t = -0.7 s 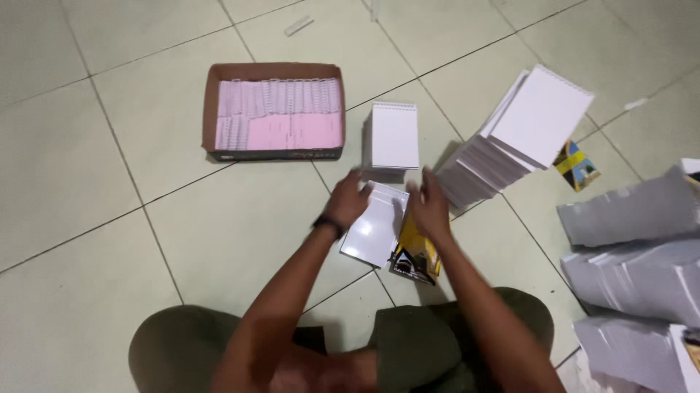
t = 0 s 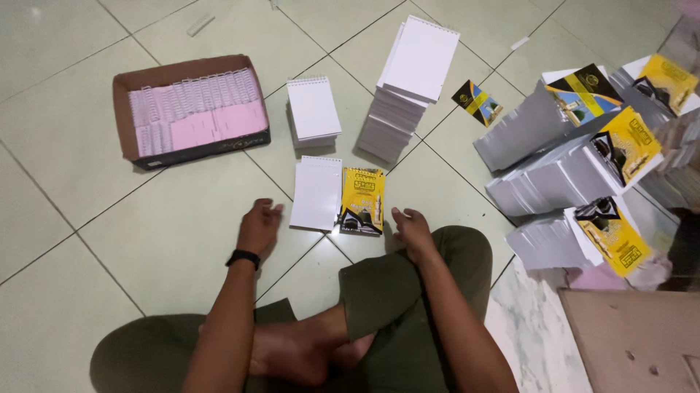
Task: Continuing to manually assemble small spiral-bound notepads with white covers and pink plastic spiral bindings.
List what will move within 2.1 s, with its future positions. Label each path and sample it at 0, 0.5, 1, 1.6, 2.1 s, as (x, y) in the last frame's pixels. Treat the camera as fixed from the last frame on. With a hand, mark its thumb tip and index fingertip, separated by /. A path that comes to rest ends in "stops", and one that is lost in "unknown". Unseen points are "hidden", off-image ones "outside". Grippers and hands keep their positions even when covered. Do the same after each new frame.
left hand: (279, 206)/(270, 204) (302, 215)/(291, 199) (321, 210)/(316, 192) (516, 238)/(515, 215) (517, 227)/(526, 227)
right hand: (392, 207)/(406, 212) (366, 208)/(374, 204) (425, 220)/(428, 208) (535, 265)/(538, 267) (515, 260)/(525, 258)

